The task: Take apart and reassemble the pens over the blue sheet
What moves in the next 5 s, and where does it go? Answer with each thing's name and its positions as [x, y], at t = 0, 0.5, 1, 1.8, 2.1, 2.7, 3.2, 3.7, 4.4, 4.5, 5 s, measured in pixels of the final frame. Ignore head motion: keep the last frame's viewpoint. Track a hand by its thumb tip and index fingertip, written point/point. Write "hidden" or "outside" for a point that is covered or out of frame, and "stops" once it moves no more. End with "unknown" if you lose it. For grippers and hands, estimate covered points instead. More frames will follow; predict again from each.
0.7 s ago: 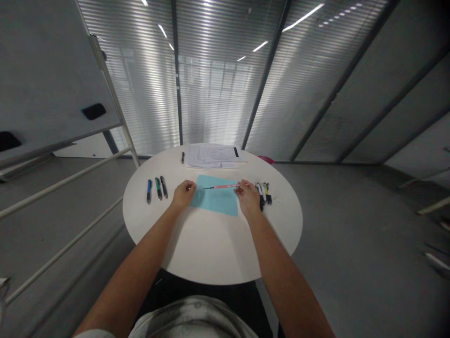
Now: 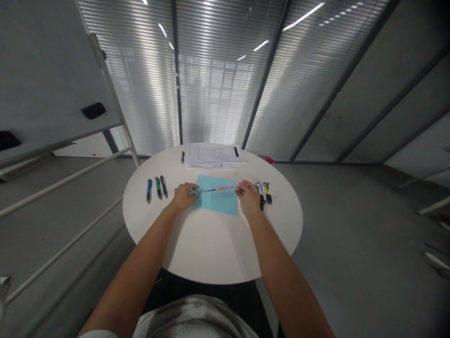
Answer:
pink pen barrel: [229, 188] [229, 188] [226, 189] [234, 190] [230, 193] [224, 201] stops
left hand: [196, 196]/[198, 189] [196, 194]/[196, 189] [204, 194]/[205, 194] [198, 192]/[199, 193] [199, 192]/[199, 192] [199, 192]/[200, 193] [204, 193]/[205, 194] [205, 196]/[206, 196] [189, 192]/[191, 189] stops
right hand: [240, 183]/[244, 182] [240, 183]/[244, 182] [237, 183]/[240, 183] [241, 180]/[242, 179] [239, 181]/[242, 180] [231, 192]/[232, 187] [224, 194]/[219, 192] [227, 193]/[224, 191] [235, 192]/[233, 188] stops

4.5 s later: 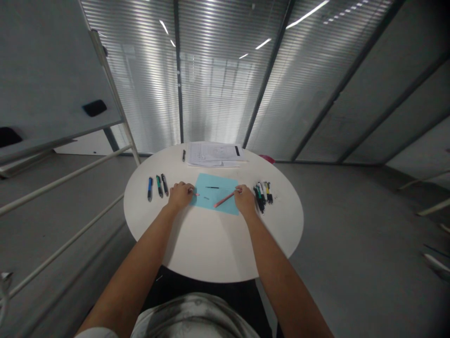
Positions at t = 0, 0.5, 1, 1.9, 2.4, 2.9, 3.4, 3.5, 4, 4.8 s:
pink pen barrel: [224, 200] [224, 200] [224, 200] [218, 201] [220, 201] [228, 192] [229, 192] [229, 192] [228, 190] [221, 194]
thin black pen refill: [213, 187] [213, 187] [213, 187] [213, 187] [215, 189] [206, 177] [197, 185] [197, 182] [195, 179] [199, 180]
left hand: [191, 191]/[193, 188] [192, 192]/[194, 189] [192, 192]/[194, 189] [195, 186]/[196, 185] [213, 189]/[212, 186] [206, 180]/[206, 181] [195, 184]/[200, 183] [193, 185]/[199, 182] [196, 179]/[197, 179] [197, 178]/[197, 178]
right hand: [238, 191]/[236, 188] [237, 193]/[235, 189] [230, 197]/[223, 192] [217, 203]/[217, 200] [218, 201]/[218, 199] [225, 190]/[224, 188] [229, 185]/[227, 179] [228, 185]/[226, 182] [224, 188]/[221, 183] [217, 194]/[212, 189]

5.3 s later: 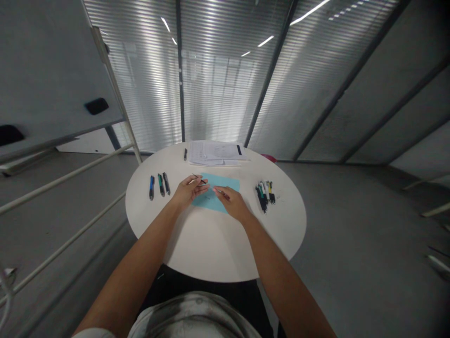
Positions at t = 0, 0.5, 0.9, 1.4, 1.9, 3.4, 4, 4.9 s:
thin black pen refill: [202, 180] [209, 184] [214, 184] [217, 185] [215, 188] [213, 188] [213, 190] hidden
small metal pen spring: [209, 197] hidden hidden hidden hidden [206, 188] [209, 189] [211, 190]
left hand: [201, 180]/[201, 179] [209, 188]/[212, 185] [203, 183]/[206, 181] [204, 197]/[208, 195] [207, 198]/[208, 199] [205, 185]/[206, 185] [207, 187]/[208, 187] [210, 189]/[209, 191]

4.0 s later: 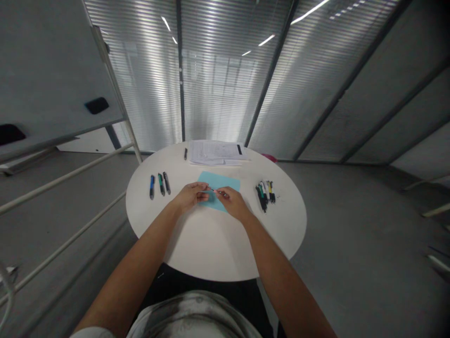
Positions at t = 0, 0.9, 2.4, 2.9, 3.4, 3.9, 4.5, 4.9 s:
left hand: [207, 186]/[208, 186] [210, 188]/[209, 190] [211, 192]/[211, 189] [211, 192]/[210, 190] [192, 188]/[195, 181] [200, 192]/[200, 192] [209, 190]/[209, 189] [210, 191]/[211, 190]

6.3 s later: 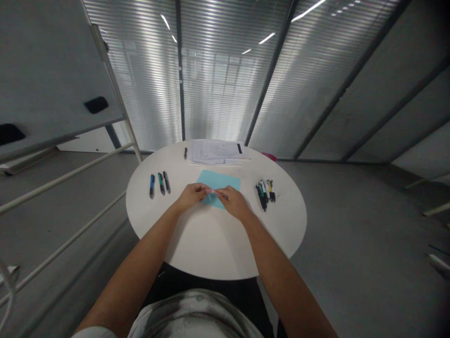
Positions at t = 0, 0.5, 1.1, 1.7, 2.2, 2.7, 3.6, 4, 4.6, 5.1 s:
small pink pen tip: [211, 191] [211, 190] [209, 189] [208, 188] [208, 189] [207, 187] [205, 185] stops
left hand: [210, 191]/[210, 192] [210, 191]/[211, 191] [210, 190]/[208, 190] [209, 189]/[207, 190] [208, 188]/[206, 189] [208, 188]/[208, 186] [206, 186]/[206, 184] [205, 185]/[205, 183] stops

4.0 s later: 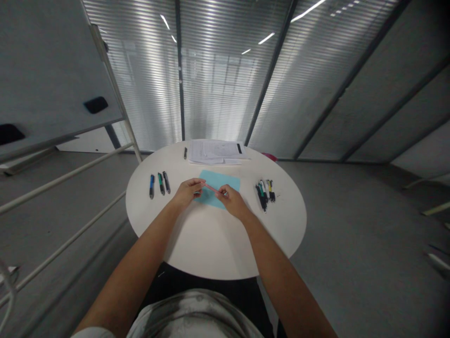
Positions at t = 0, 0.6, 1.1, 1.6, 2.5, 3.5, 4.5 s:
pink pen barrel: [214, 190] [214, 189] [214, 189] [212, 188] [230, 186] [239, 188] [242, 187]
small pink pen tip: [204, 183] [203, 183] [202, 183] [201, 181] [214, 190] [224, 193] [231, 195]
left hand: [205, 185]/[205, 183] [204, 183]/[204, 182] [204, 183]/[203, 182] [202, 181]/[202, 182] [207, 195]/[207, 188] [205, 199]/[206, 195] [205, 200]/[206, 196]
right hand: [218, 194]/[218, 194] [218, 193]/[220, 196] [220, 191]/[220, 198] [219, 191]/[220, 194] [253, 176]/[239, 184] [242, 176]/[242, 182] [234, 188]/[231, 194]

